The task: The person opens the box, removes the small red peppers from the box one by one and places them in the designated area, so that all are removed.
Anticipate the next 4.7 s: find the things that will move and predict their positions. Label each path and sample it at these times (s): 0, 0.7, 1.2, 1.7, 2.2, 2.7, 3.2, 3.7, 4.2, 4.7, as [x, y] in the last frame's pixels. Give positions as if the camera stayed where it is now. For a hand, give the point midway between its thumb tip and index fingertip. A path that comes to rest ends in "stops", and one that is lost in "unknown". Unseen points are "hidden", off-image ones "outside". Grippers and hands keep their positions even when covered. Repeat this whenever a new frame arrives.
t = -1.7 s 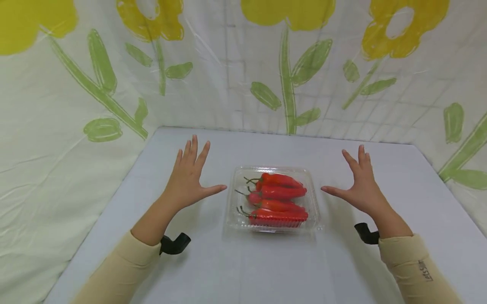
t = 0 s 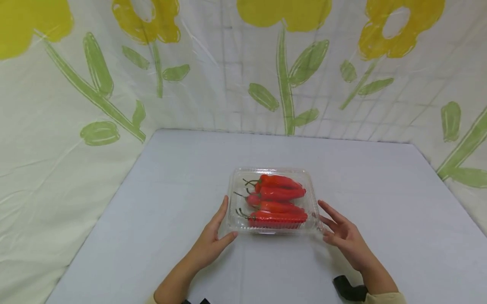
left hand: [229, 215] [228, 213] [228, 212] [227, 212] [225, 212] [227, 214] [224, 213] [224, 212] [224, 212] [226, 196]
right hand: [319, 218] [316, 221] [317, 221] [318, 226] [317, 225] [311, 229] stops

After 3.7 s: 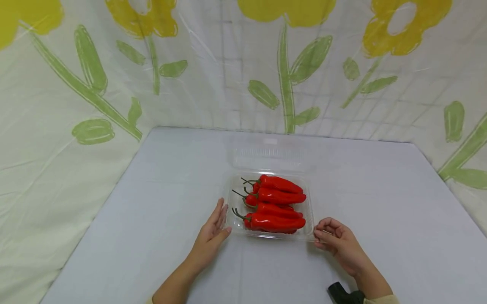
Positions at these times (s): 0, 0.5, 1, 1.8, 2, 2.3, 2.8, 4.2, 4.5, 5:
left hand: [223, 214] [223, 214] [225, 197] stops
right hand: [315, 231] [315, 231] [314, 231] [317, 225] [322, 206] [307, 191] [299, 185] [275, 181] [274, 184] [272, 184]

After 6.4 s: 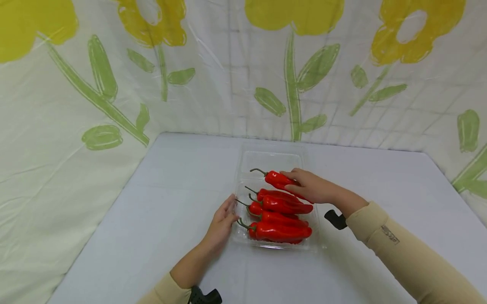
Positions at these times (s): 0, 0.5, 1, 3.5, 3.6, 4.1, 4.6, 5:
small red pepper: [284, 182] [298, 171] [320, 160] hidden [322, 159] stops
right hand: [280, 182] [294, 170] [317, 155] unknown

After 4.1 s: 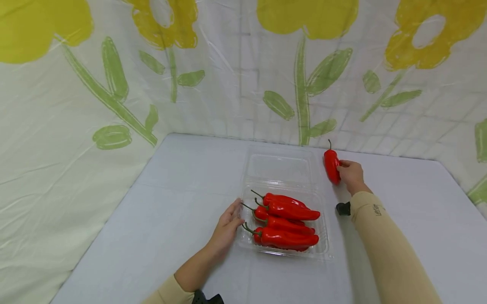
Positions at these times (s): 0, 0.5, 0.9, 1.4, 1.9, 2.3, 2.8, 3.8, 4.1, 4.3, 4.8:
small red pepper: [292, 211] [292, 211] [292, 211] [292, 211] [292, 211] [292, 211] [292, 211] [283, 204] stops
right hand: [338, 164] [340, 158] [332, 154] [307, 167] [285, 189] [279, 197] [276, 201] [277, 205] stops

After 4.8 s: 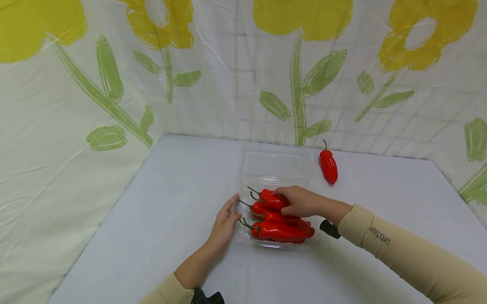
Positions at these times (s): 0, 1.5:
small red pepper: [280, 203] [311, 173]
right hand: [273, 207] [309, 173]

